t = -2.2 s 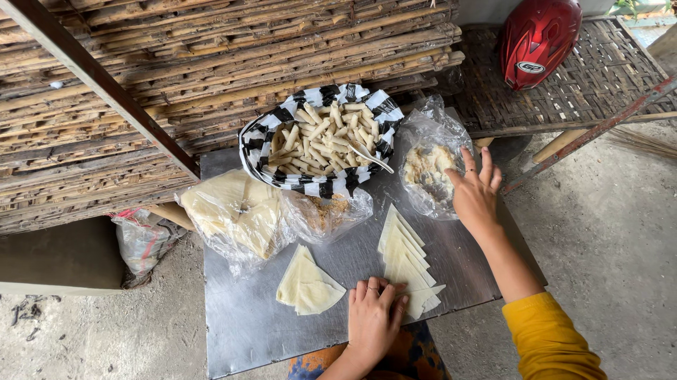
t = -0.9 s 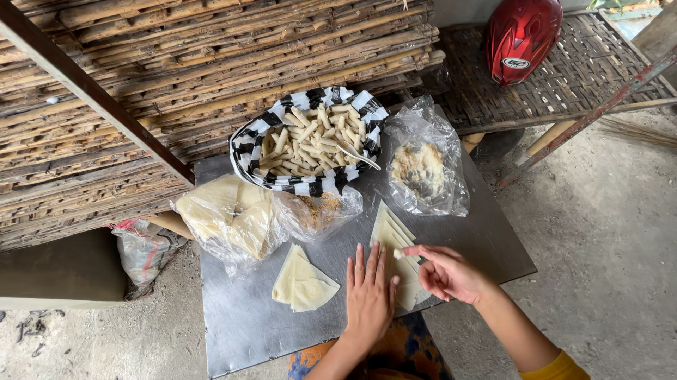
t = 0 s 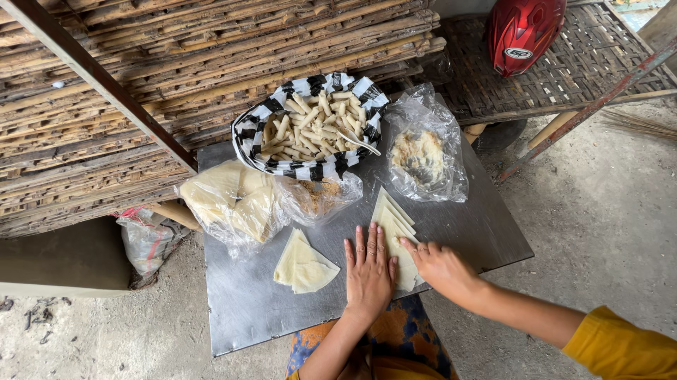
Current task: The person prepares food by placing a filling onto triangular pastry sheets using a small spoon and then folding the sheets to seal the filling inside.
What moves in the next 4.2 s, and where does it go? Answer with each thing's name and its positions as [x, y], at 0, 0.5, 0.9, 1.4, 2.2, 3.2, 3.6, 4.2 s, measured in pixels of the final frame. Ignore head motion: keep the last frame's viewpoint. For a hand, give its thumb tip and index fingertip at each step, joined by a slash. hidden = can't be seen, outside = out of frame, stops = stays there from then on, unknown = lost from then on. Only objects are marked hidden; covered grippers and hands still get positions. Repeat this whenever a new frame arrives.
right hand: [433, 259]/[405, 238] [435, 231]/[392, 237] [426, 197]/[382, 206] [429, 231]/[396, 243] [430, 199]/[382, 203] [420, 215]/[393, 213] [427, 243]/[396, 241] [441, 251]/[404, 240]

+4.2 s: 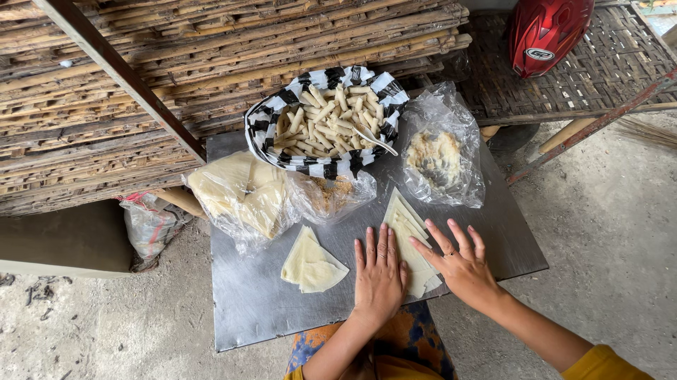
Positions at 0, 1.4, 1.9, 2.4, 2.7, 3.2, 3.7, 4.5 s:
right hand: [452, 256]/[414, 243] [444, 212]/[400, 201] [445, 212]/[402, 203] [439, 211]/[393, 201] [431, 202]/[397, 185] [432, 215]/[404, 199] [427, 214]/[402, 199] [430, 221]/[410, 201]

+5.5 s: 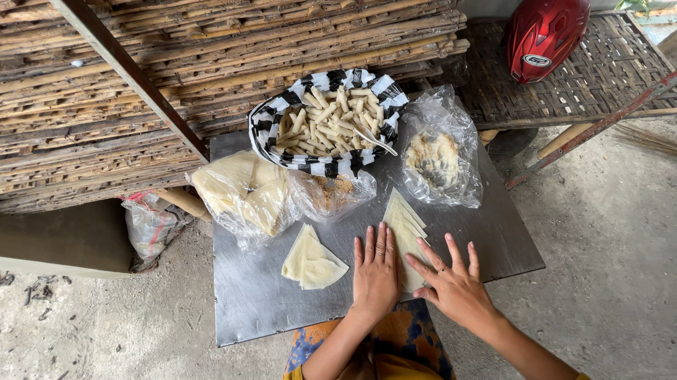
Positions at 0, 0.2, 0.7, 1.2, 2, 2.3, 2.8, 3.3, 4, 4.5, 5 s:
small white plastic spoon: [376, 141] [376, 141] [376, 141] [376, 141] [376, 141] [376, 141] [386, 141] [361, 190] [353, 183] [376, 216] [436, 273]
left hand: [396, 264]/[386, 229] [397, 259]/[386, 228] [394, 265]/[383, 231] [401, 268]/[385, 234] [401, 267]/[386, 234] [401, 267]/[386, 235] [406, 273]/[392, 234] [395, 267]/[377, 259] [395, 268]/[379, 262] [391, 270]/[382, 269] [395, 276]/[382, 269]
right hand: [413, 296]/[406, 258] [424, 288]/[412, 263] [454, 279]/[415, 269] [413, 304]/[415, 268] [417, 328]/[422, 296] [405, 233]/[402, 214] [404, 149]/[401, 143] [377, 196]/[366, 190] [371, 185]/[368, 184] [406, 224]/[402, 219] [458, 279]/[457, 276]

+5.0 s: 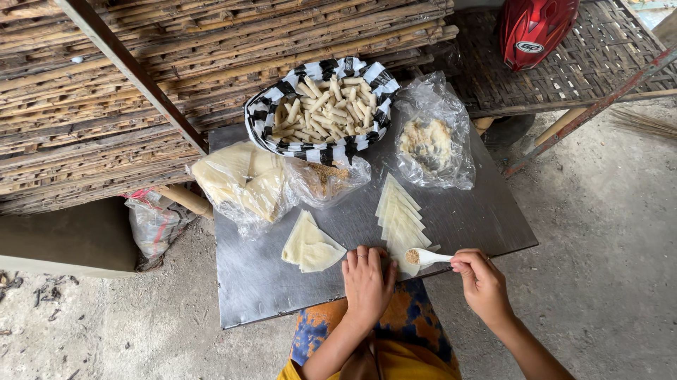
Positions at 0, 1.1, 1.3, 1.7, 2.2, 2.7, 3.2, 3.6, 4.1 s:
small white plastic spoon: [434, 258] [442, 242] [411, 206] [346, 177] [353, 177] stops
left hand: [394, 262]/[381, 255] [396, 261]/[385, 255] [395, 263]/[385, 253] [397, 263]/[386, 250] [399, 265]/[389, 255] [401, 266]/[390, 255] [399, 275]/[399, 256] [396, 277]/[403, 259] [403, 277]/[417, 253]
right hand: [456, 262]/[455, 260] [470, 245]/[469, 242] [438, 214]/[436, 210] [362, 179]/[360, 176] [428, 232]/[434, 225] [436, 261]/[442, 258] [429, 263]/[438, 258] [429, 263]/[439, 245] [429, 263]/[443, 238]

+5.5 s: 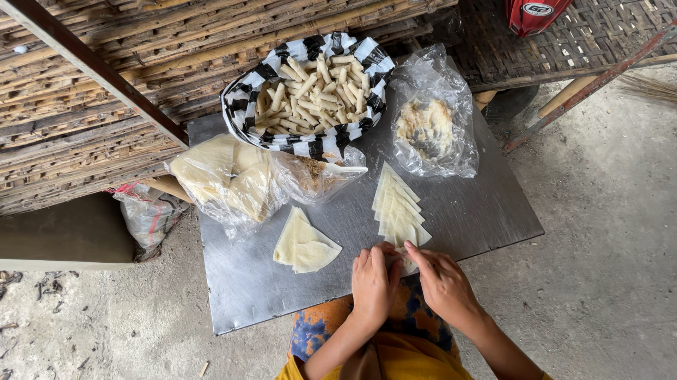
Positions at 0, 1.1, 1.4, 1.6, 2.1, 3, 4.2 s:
triangular pastry sheet: [407, 261] [409, 260] [410, 260] [407, 257] [405, 252] [404, 247] [401, 242]
left hand: [397, 261]/[390, 251] [396, 266]/[403, 255] [396, 266]/[403, 256] [396, 255]/[393, 255] [398, 256]/[393, 247] [398, 260]/[398, 248] [397, 245]/[396, 241]
right hand: [423, 269]/[411, 242] [417, 269]/[410, 240] [412, 275]/[408, 239] [410, 271]/[408, 235] [406, 258]/[407, 233] [414, 253]/[413, 229] [408, 248]/[408, 239]

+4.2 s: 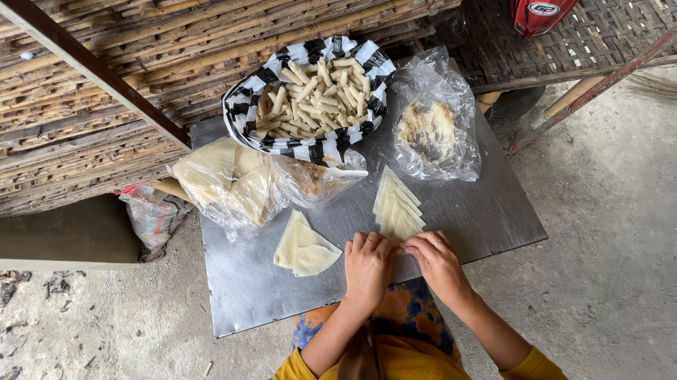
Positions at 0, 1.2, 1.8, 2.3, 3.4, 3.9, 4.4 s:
triangular pastry sheet: [401, 246] [411, 213] [315, 100] hidden hidden hidden hidden
triangular pastry sheet: hidden [408, 239] [408, 239] [398, 252] [372, 271] [396, 258] [396, 256]
left hand: [397, 249]/[396, 244] [393, 251]/[389, 238] [389, 245]/[378, 246] [390, 249]/[382, 245] [362, 266]/[358, 262] [389, 261]/[378, 254] [388, 261]/[373, 251]
right hand: [409, 252]/[408, 242] [418, 217]/[420, 199] [363, 137]/[366, 125] [399, 265]/[403, 246] [374, 266]/[370, 249] [402, 251]/[403, 239] [400, 249]/[399, 239]

